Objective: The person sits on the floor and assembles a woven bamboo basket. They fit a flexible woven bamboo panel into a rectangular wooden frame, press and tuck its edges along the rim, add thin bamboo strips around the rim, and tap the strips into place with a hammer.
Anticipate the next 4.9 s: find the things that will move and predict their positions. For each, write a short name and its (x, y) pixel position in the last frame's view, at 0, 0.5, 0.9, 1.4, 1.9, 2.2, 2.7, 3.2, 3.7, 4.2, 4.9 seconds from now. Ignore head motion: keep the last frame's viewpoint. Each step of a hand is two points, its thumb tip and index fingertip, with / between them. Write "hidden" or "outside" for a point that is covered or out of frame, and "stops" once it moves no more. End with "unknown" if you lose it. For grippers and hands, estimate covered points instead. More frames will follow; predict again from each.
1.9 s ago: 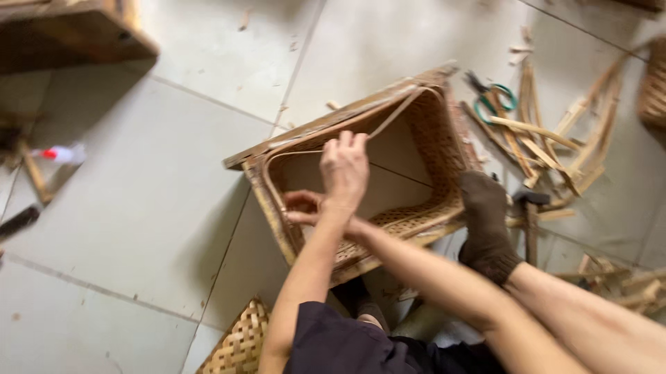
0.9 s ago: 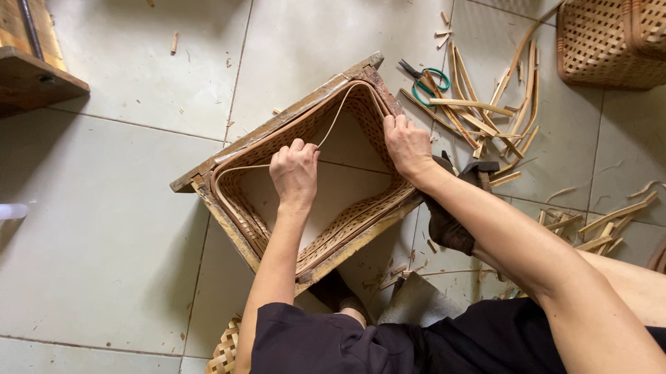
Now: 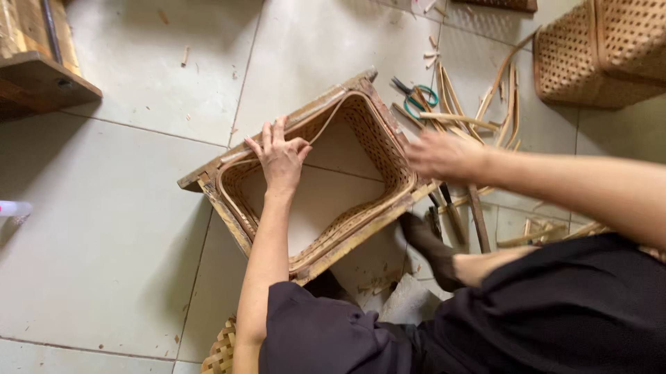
woven bamboo basket with rim hoop: (314, 179) (319, 180) (322, 177) (320, 179) (322, 183) (323, 179) (326, 174) (327, 167) (327, 174) (319, 182) (323, 180)
left hand: (310, 152)/(306, 149) (319, 147)/(293, 110) (326, 138)/(290, 116) (324, 135)/(290, 117) (322, 133)/(291, 126) (322, 130)/(293, 116) (225, 194)/(209, 199) (229, 185)/(212, 193) (283, 270)/(280, 270) (319, 268)/(318, 244) (359, 232)/(356, 213)
right hand: (429, 170)/(410, 160) (375, 230)/(370, 214) (336, 251)/(336, 242) (329, 245)/(333, 236) (329, 247)/(330, 238) (327, 240)/(323, 228) (299, 145)/(295, 139) (299, 139)/(296, 134) (340, 227)/(335, 225) (379, 205)/(371, 201) (368, 197)/(360, 192)

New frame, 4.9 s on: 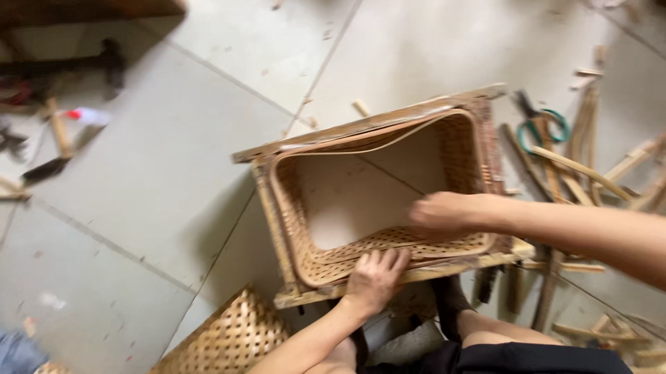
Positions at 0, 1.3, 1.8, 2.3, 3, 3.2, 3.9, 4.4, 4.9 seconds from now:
rectangular wooden frame: (380, 197) (380, 197) (380, 197) (380, 197) (339, 164) (339, 163) (371, 236) (361, 222) (361, 222)
woven bamboo basket with rim hoop: (380, 197) (370, 205) (349, 212) (347, 207) (322, 152) (326, 151) (368, 224) (361, 222) (361, 222)
long pale bamboo strip: hidden hidden hidden hidden (627, 232) (652, 256) (585, 285) (457, 339) (401, 275)
left hand: (397, 269)/(402, 250) (406, 144)/(374, 126) (390, 151)/(364, 127) (386, 298)/(418, 259) (387, 253)/(381, 212) (410, 246)/(390, 230) (459, 258)/(447, 222) (451, 237)/(442, 208) (445, 224)/(441, 209)
right hand: (422, 239)/(416, 227) (281, 235)/(295, 222) (278, 247)/(275, 229) (581, 232)/(601, 215) (620, 259)/(626, 262) (649, 268)/(658, 270) (538, 181)/(528, 167) (350, 182)/(356, 171) (325, 157)/(344, 143)

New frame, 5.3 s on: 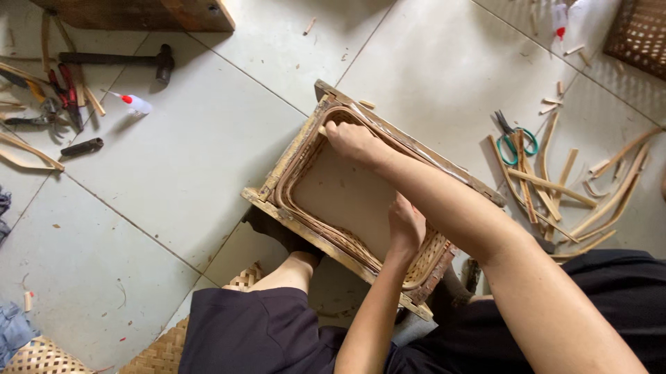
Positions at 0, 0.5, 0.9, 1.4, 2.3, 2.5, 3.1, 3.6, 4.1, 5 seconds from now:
long pale bamboo strip: (369, 166) (366, 172) (396, 176) (382, 144) stops
long bamboo strip: (552, 186) (552, 186) (549, 193) (545, 202) outside (488, 162) (383, 190) (374, 191) (354, 195) (374, 168)
left hand: (413, 195)/(405, 174) (404, 187)/(410, 179) (405, 188)/(399, 198) (380, 272)/(388, 261) (430, 241)/(423, 215) (460, 250)/(450, 213) (428, 234)/(424, 220) (417, 223)/(410, 213) (397, 217)/(390, 207) (367, 188)/(361, 181)
right hand: (338, 141)/(337, 133) (333, 146)/(333, 145) (406, 152)/(396, 132) (549, 211)/(548, 209) (664, 179)/outside (485, 175)/(481, 159) (342, 162)/(353, 158) (339, 160)/(340, 148) (327, 170)/(325, 160) (407, 294)/(404, 265)

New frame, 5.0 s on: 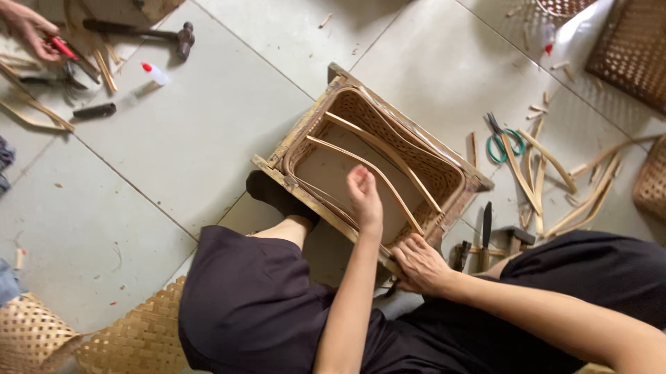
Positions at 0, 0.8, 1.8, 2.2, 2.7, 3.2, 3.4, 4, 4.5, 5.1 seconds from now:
rectangular wooden frame: (369, 169) (384, 133) (375, 164) (376, 148) stops
woven bamboo basket with rim hoop: (371, 169) (384, 133) (373, 163) (376, 149) stops
short thin bamboo strip: (520, 172) hidden (522, 182) (533, 121) (423, 160) (421, 165) (423, 165) (425, 164) (426, 163) (424, 141)
short brownish bamboo strip: (475, 151) (475, 151) (475, 151) (475, 151) (475, 151) (475, 151) (475, 151) (475, 151) (475, 151) (468, 170)
left hand: (371, 169)/(365, 163) (320, 200)/(316, 163) (372, 246)/(376, 213) (382, 238)/(382, 211) (381, 238)/(383, 214) (383, 130)/(386, 112) (383, 123)/(385, 111) (384, 119)/(386, 110) (379, 121)/(382, 110) (369, 241)/(365, 213)
right hand: (400, 274)/(399, 248) (460, 156)/(457, 142) (492, 158)/(505, 149) (522, 111)/(516, 113) (429, 107)/(416, 120) (412, 119)/(414, 125) (409, 124)/(414, 125) (406, 127)/(408, 126) (398, 120)/(404, 126) (472, 134)/(476, 135)

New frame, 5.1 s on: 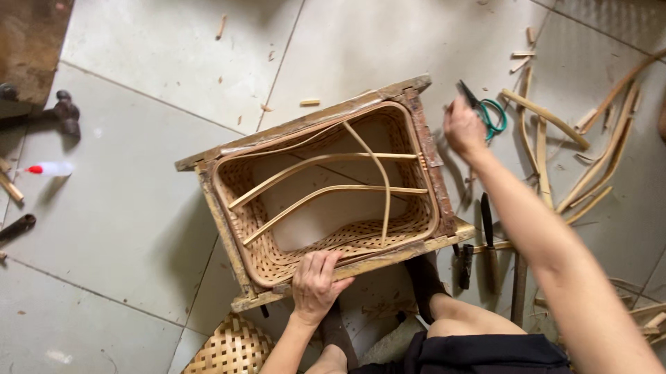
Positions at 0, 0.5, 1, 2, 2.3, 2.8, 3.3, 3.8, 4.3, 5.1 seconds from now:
short brownish bamboo strip: (450, 156) (372, 188) (365, 196) (362, 195) (359, 198) stops
short curved bamboo strip: (548, 115) (548, 115) (548, 115) (548, 115) (548, 115) (553, 118) (461, 51) (323, 200) (329, 198) (335, 198)
left hand: (353, 279)/(338, 253) (351, 274)/(342, 252) (336, 188)/(319, 172) (302, 137)/(302, 131) (300, 141)/(300, 134) (326, 281)/(314, 261) (336, 284)/(323, 266) (337, 279)/(323, 261) (300, 180)/(287, 166) (285, 140)/(281, 136)
right hand: (445, 104)/(451, 103) (365, 110)/(359, 113) (337, 130)/(343, 132) (330, 145)/(333, 144) (329, 154)/(330, 140) (510, 96)/(511, 89) (455, 57)/(459, 62) (310, 116)/(304, 127) (313, 131)/(314, 134) (306, 148)/(310, 148)

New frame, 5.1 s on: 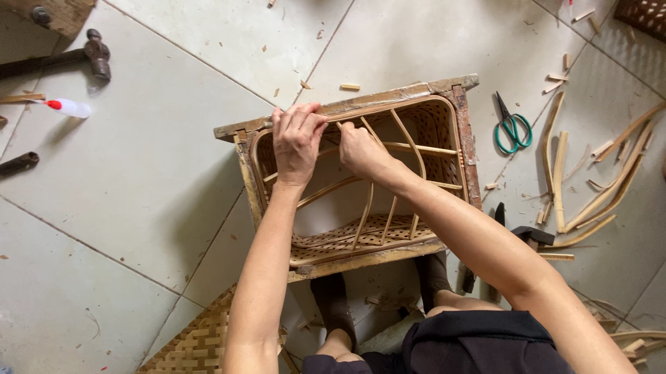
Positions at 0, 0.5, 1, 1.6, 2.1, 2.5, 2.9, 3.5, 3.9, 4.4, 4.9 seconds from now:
short bent bamboo strip: (545, 142) (545, 142) (546, 150) (578, 49) (341, 213) (347, 212) stops
square-headed hammer with wooden handle: (532, 240) (532, 240) (532, 240) (532, 240) (532, 240) (532, 240) (532, 240) (532, 240) (534, 294) (573, 234) (282, 166)
left hand: (324, 124)/(322, 120) (286, 138)/(286, 130) (269, 162)/(266, 156) (287, 157)/(285, 152) (296, 149)/(290, 146) (297, 146)/(290, 142) (296, 146)/(291, 144) (253, 174)/(260, 164) (241, 199)/(235, 179) (286, 248)/(258, 222) (294, 241)/(267, 217)
right hand: (342, 136)/(346, 136) (464, 123)/(450, 114) (554, 144)/(565, 136) (566, 40)/(581, 25) (317, 144)/(314, 145) (312, 154)/(316, 146) (314, 160)/(321, 156) (449, 175)/(442, 155) (512, 248)/(525, 242) (540, 235)/(543, 241) (340, 182)/(321, 147)

